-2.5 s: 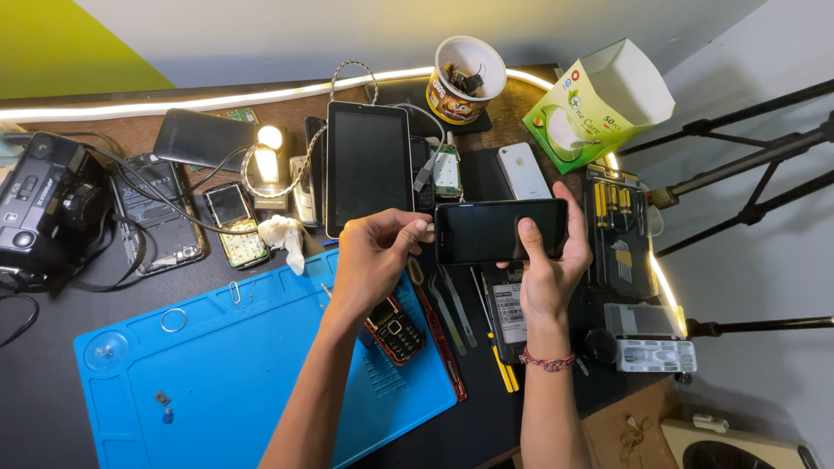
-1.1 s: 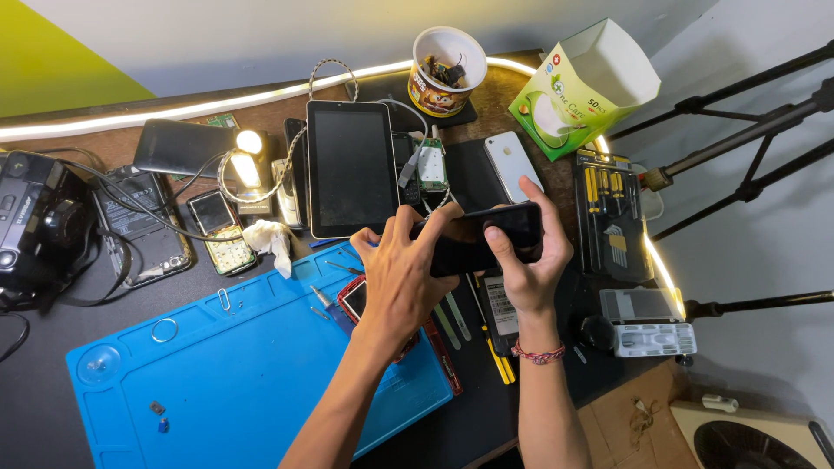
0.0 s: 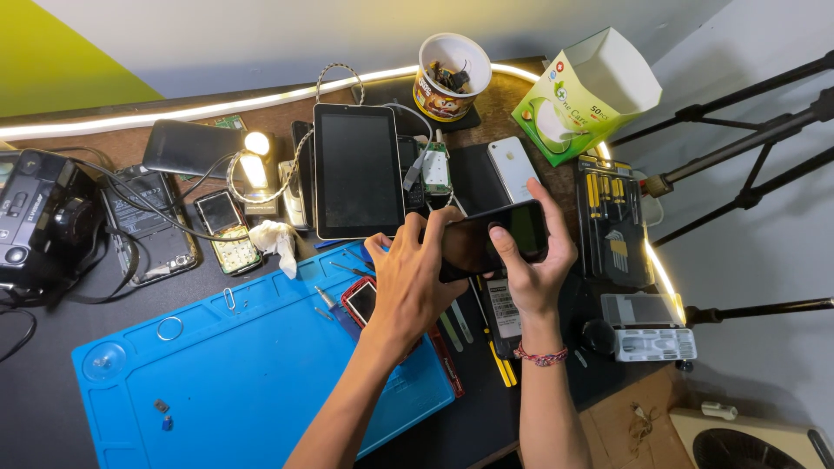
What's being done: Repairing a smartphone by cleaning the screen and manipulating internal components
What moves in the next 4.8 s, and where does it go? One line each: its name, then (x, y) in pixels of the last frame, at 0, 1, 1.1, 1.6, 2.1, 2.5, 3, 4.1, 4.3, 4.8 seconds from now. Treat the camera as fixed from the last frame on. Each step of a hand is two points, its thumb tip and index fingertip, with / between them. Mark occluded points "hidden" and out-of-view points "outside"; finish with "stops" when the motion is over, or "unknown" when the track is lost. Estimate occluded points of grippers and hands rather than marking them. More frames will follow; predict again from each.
black touchscreen smartphone: (491, 240) (402, 214) (397, 217) (383, 215) (386, 215) (387, 214) (393, 216) (449, 253) (422, 280) (231, 358)
braided charging cable: (450, 199) (460, 200) (462, 203) (474, 192) (475, 193) (476, 193) (484, 197) (473, 181) (480, 203) (480, 203)
left hand: (450, 285)/(455, 216) (439, 222)/(436, 234) (428, 212)/(432, 221) (407, 198)/(397, 188) (406, 198)/(400, 184) (396, 207)/(385, 194) (408, 203)/(379, 192) (456, 312)/(429, 241) (437, 350)/(391, 265) (266, 417)/(183, 371)
right hand: (494, 226)/(537, 178) (444, 258)/(472, 202) (442, 255)/(470, 202) (439, 257)/(458, 215) (444, 250)/(457, 219) (449, 248)/(458, 223) (469, 244)/(463, 225) (490, 225)/(492, 206) (460, 251)/(459, 224) (253, 368)/(250, 291)

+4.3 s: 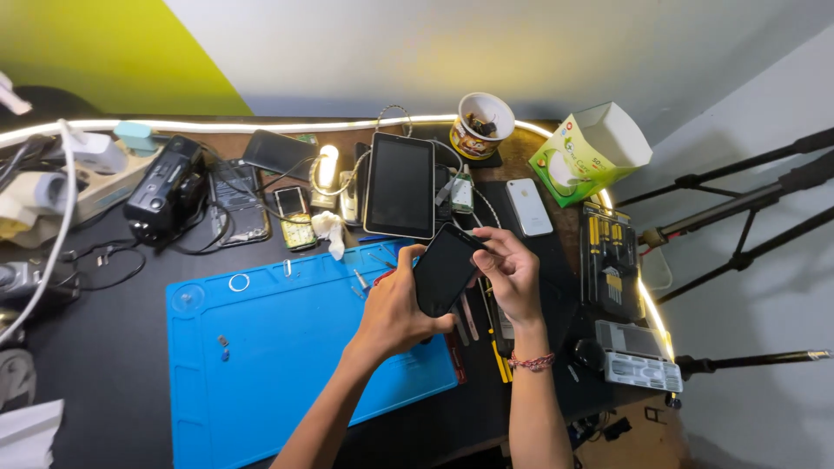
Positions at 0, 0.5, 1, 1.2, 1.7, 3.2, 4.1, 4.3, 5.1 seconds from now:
black touchscreen smartphone: (444, 270) (294, 301) (121, 369) (117, 358) (129, 329) (136, 343) stops
opened smartphone with exposed battery: (238, 203) (238, 203) (238, 203) (238, 203) (238, 203) (238, 203) (238, 203) (238, 207) (213, 231)
left hand: (451, 321)/(422, 252) (313, 349)/(258, 303) (151, 414)/(68, 383) (156, 395)/(56, 360) (164, 372)/(70, 333) (292, 302)/(285, 275) (247, 251)/(218, 218) (238, 241)/(217, 219) (192, 263)/(177, 249)
right hand: (477, 250)/(478, 231) (310, 309)/(317, 252) (132, 380)/(129, 311) (130, 369)/(131, 301) (144, 374)/(139, 332) (299, 310)/(299, 277) (255, 251)/(262, 211) (257, 246)/(264, 209) (251, 279)/(249, 240)

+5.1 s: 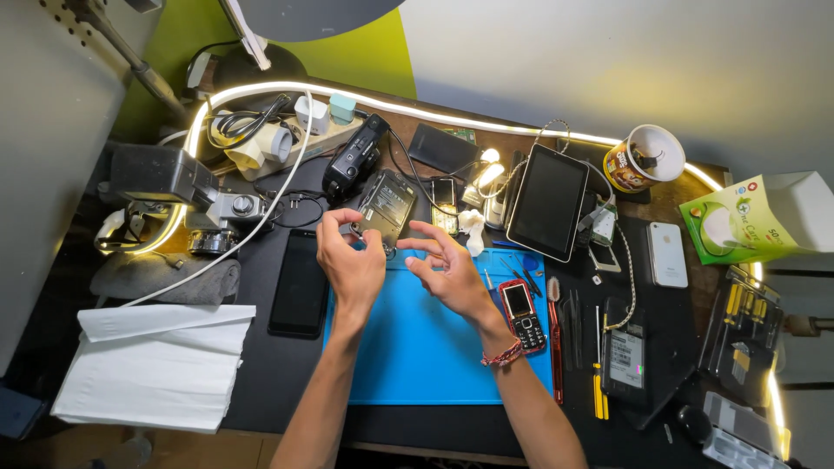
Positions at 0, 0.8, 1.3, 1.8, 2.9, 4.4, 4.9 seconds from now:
opened smartphone with exposed battery: (383, 211) (449, 367) (448, 351) (446, 352) (429, 330) (443, 343) (450, 336)
pale phone back cover: hidden hidden (477, 346) (475, 352) (451, 377) stops
left hand: (364, 235)/(357, 221) (428, 327)/(434, 299) (451, 292)/(454, 283) (448, 305)/(447, 305) (389, 240)/(395, 227) (448, 354)/(446, 290) (438, 385)/(446, 294)
right hand: (408, 263)/(410, 227) (452, 360)/(450, 317) (452, 346)/(475, 295) (453, 345)/(468, 308) (411, 226)/(409, 222) (462, 328)/(457, 290) (449, 345)/(459, 290)

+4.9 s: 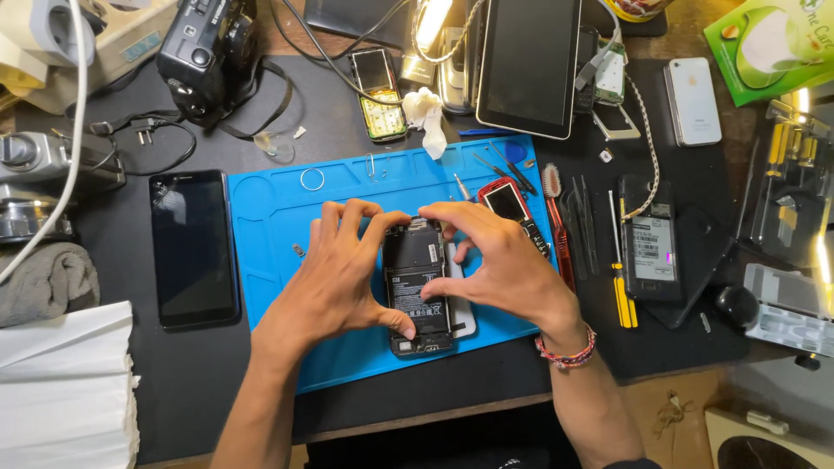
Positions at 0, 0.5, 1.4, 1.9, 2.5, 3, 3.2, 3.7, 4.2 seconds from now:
opened smartphone with exposed battery: (417, 285) (427, 285) (428, 284) (426, 264) (416, 260) (408, 256) (408, 256) (404, 254) (381, 237)
left hand: (419, 346)/(406, 221) (437, 315)/(420, 200) (407, 241)/(401, 196) (407, 243)/(405, 199) (399, 233)/(397, 193) (395, 229)/(390, 189) (394, 227)/(389, 187) (391, 225)/(386, 185) (363, 210)/(357, 175)
right hand: (422, 293)/(421, 213) (425, 275)/(424, 211) (443, 218)/(443, 190) (464, 196)/(457, 187) (454, 214)/(442, 181) (446, 218)/(434, 179) (446, 219)/(434, 178) (437, 222)/(430, 176) (444, 249)/(425, 212)

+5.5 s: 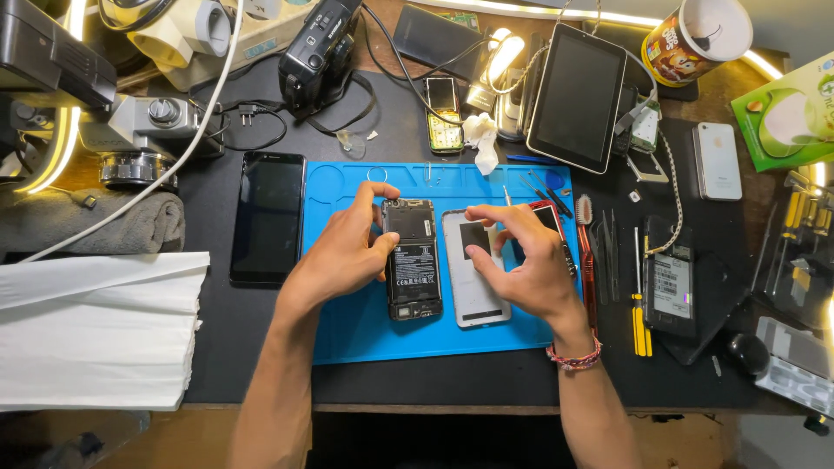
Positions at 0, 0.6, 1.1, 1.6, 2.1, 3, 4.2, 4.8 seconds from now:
opened smartphone with exposed battery: (412, 259) (405, 263) (395, 255) (414, 255) stops
blue-handled screwdriver: (508, 199) (508, 199) (508, 199) (508, 199) (508, 199) (535, 234) (501, 227) (462, 195)
left hand: (391, 238)/(399, 193) (378, 235)/(387, 202) (370, 222)/(380, 193) (388, 226)/(399, 193) (401, 215)/(398, 194) (498, 233)/(516, 220) (432, 210)/(435, 211) (377, 198)/(384, 193)
right hand: (471, 246)/(469, 211) (468, 238)/(468, 219) (458, 268)/(446, 267) (482, 244)/(461, 240) (493, 233)/(476, 225) (523, 233)/(541, 225) (506, 233)/(510, 228) (464, 195)/(466, 182)

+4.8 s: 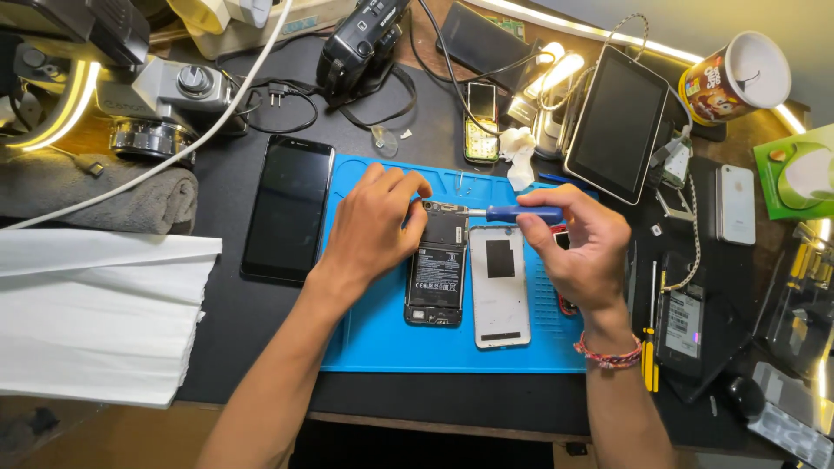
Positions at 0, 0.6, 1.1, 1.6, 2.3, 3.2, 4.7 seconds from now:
blue-handled screwdriver: (513, 212) (485, 208) (447, 219) (427, 222) (407, 223) (398, 224) (404, 218)
left hand: (415, 201)/(423, 197) (396, 182)/(412, 183) (389, 184)/(399, 181) (388, 190)/(395, 183) (383, 188)/(389, 180) (382, 187)/(388, 180) (419, 227)/(411, 230)
right hand: (517, 212)/(519, 199) (476, 208)/(483, 201) (441, 236)/(451, 215) (422, 232)/(447, 216) (408, 232)/(427, 222) (425, 222)/(407, 223) (421, 224)/(413, 218)

